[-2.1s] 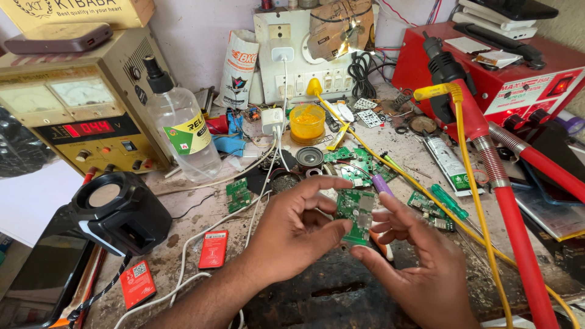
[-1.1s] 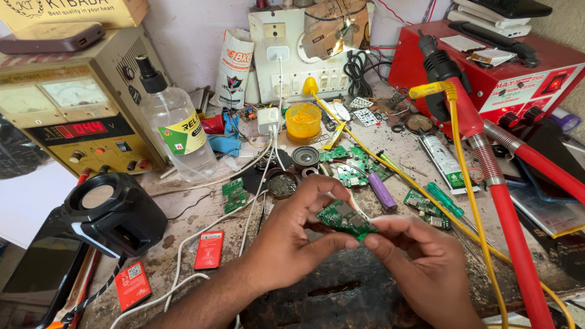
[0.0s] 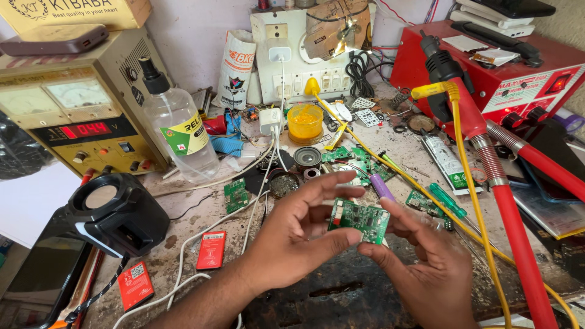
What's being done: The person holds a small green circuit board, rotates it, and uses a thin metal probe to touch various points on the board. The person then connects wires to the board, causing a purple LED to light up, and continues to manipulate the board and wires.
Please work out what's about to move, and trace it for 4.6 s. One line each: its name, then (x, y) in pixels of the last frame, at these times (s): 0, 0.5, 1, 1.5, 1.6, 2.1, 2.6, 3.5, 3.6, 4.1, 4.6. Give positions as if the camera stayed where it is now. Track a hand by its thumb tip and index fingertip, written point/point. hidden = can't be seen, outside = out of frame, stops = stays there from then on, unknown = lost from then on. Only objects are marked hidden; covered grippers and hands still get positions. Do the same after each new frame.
small green circuit board: (359, 221) (357, 227) (360, 224) (356, 231) (357, 232) (353, 230) (355, 229) (317, 202) (318, 206) (332, 220) (337, 226)
thin metal probe (tweezers): hidden hidden hidden hidden hidden hidden hidden hidden hidden (444, 204) (420, 197)
left hand: (349, 239)/(350, 178) (348, 227)/(358, 208) (336, 214)/(346, 197) (332, 215)/(344, 199) (333, 217)/(345, 200) (330, 206)/(342, 201) (346, 226)/(355, 199) (322, 198)/(330, 181) (324, 201)/(332, 181) (346, 256)/(350, 195) (349, 260)/(349, 205)
right hand: (366, 249)/(388, 200) (362, 251)/(380, 209) (363, 246)/(387, 209) (358, 253)/(382, 219) (359, 254)/(381, 220) (357, 254)/(384, 212) (348, 257)/(376, 213) (458, 234)/(463, 227) (456, 242)/(460, 234) (479, 227)/(472, 220) (438, 228)/(443, 202)

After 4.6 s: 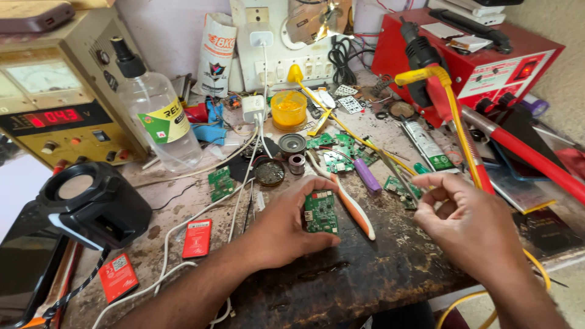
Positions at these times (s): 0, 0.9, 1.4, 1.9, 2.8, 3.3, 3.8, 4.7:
thin metal probe (tweezers): (400, 181) (411, 172) (409, 173) (408, 175) (408, 181) (407, 184) (408, 191) (407, 175)
left hand: (333, 244)/(333, 190) (337, 238)/(331, 166) (336, 236)/(329, 167) (336, 243)/(332, 166) (337, 248)/(332, 168) (337, 251)/(332, 174) (336, 243)/(328, 172) (332, 244)/(336, 171)
right hand: (418, 210)/(422, 186) (363, 179)/(373, 169) (360, 181)/(371, 170) (364, 182)/(372, 170) (365, 189)/(374, 178) (362, 193)/(369, 183) (358, 194)/(368, 185) (367, 186)/(373, 176)

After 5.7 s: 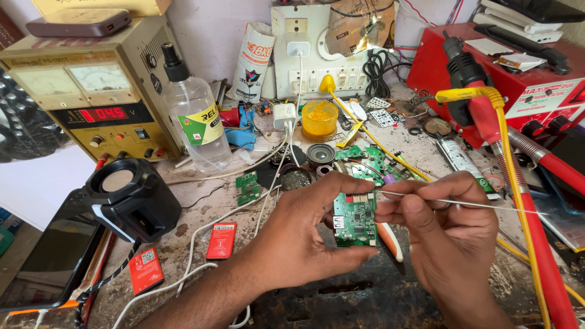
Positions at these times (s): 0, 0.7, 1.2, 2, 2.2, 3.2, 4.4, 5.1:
thin metal probe (tweezers): (462, 203) (461, 204) (460, 207) (461, 217) (459, 214) (464, 221) (459, 218) (462, 225)
left hand: (369, 257)/(365, 187) (370, 257)/(371, 185) (365, 247)/(368, 188) (362, 252)/(368, 192) (361, 251)/(369, 193) (350, 237)/(368, 191) (365, 260)/(364, 190) (372, 265)/(371, 190)
right hand: (414, 204)/(426, 194) (412, 204)/(424, 195) (411, 209)/(422, 198) (401, 212)/(412, 202) (399, 210)/(412, 201) (400, 213)/(415, 204) (398, 211)/(410, 202) (398, 216)/(416, 206)

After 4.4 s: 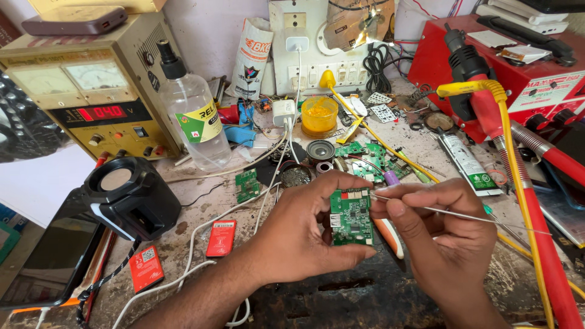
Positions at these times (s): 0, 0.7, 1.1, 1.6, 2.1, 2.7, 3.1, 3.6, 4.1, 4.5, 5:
small green circuit board: (351, 217) (355, 218) (356, 218) (355, 212) (355, 216) (354, 218) (353, 217) (354, 219) (355, 215) (347, 195) (346, 201)
thin metal probe (tweezers): (460, 215) (463, 222) (454, 249) (461, 233) (449, 242) (454, 235) (453, 227) (462, 221) (463, 217) (464, 204) (456, 217)
left hand: (365, 257)/(364, 186) (372, 262)/(371, 187) (369, 252)/(364, 182) (371, 250)/(364, 174) (372, 254)/(365, 179) (372, 256)/(370, 186) (372, 256)/(370, 188) (371, 258)/(372, 198) (372, 259)/(370, 177) (354, 232)/(361, 154) (362, 228)/(366, 165)
right hand: (398, 208)/(410, 198) (399, 213)/(416, 202) (385, 218)/(400, 209) (395, 212)/(414, 202) (385, 217)/(401, 208) (389, 212)/(405, 204) (389, 212)/(405, 201) (396, 210)/(414, 200) (397, 209)/(414, 199) (411, 212)/(422, 200) (395, 218)/(409, 211)

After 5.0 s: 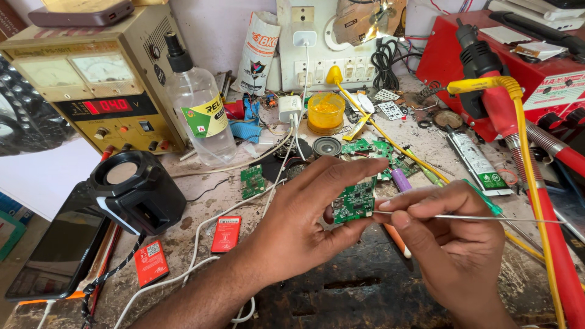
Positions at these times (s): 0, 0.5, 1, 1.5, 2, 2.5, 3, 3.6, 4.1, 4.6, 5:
small green circuit board: (354, 199) (355, 210) (347, 188) (347, 190) (347, 190) (349, 191) (348, 189) (346, 185) (319, 165) (318, 177) (340, 206)
thin metal probe (tweezers): (467, 218) (467, 220) (469, 216) (468, 216) (468, 221) (471, 222) (472, 222) (482, 210) (419, 167) hidden hidden
left hand: (370, 228)/(376, 163) (370, 227)/(386, 179) (370, 229)/(362, 146) (368, 241)/(357, 154) (365, 244)/(356, 156) (369, 251)/(354, 148) (366, 249)/(352, 145) (367, 216)/(360, 143) (333, 187)/(331, 141) (342, 187)/(332, 176) (355, 199)/(347, 190)
right hand: (403, 217)/(418, 210) (404, 219)/(420, 210) (407, 217)/(422, 207) (410, 218)/(421, 208) (405, 220)/(416, 210) (404, 220)/(417, 211) (405, 224)/(417, 215) (417, 207)/(434, 193) (424, 204)/(427, 172) (419, 242)/(427, 229) (343, 248)/(366, 178)

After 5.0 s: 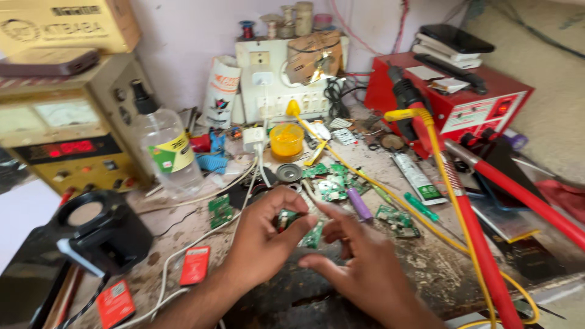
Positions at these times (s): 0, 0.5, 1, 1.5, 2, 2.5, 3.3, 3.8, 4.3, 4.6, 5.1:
small green circuit board: (300, 228) (315, 235) (317, 233) (318, 237) (313, 237) (310, 233) (309, 232) (318, 212) (312, 199) (311, 209) (307, 209)
left hand: (312, 220)/(305, 212) (315, 231)/(322, 214) (311, 217)/(316, 214) (312, 229)/(320, 220) (305, 221)/(307, 213) (301, 216)/(302, 214) (301, 209)/(301, 219) (290, 196)/(309, 198) (289, 196)/(296, 195) (289, 199)/(292, 204) (299, 214)/(296, 192)
right hand: (306, 266)/(321, 200) (324, 248)/(332, 212) (313, 264)/(330, 204) (313, 266)/(325, 206) (314, 265)/(323, 206) (309, 261)/(323, 205) (311, 262)/(325, 200) (317, 244)/(333, 185) (327, 206)/(331, 186) (323, 215)/(320, 185) (325, 220)/(326, 206)

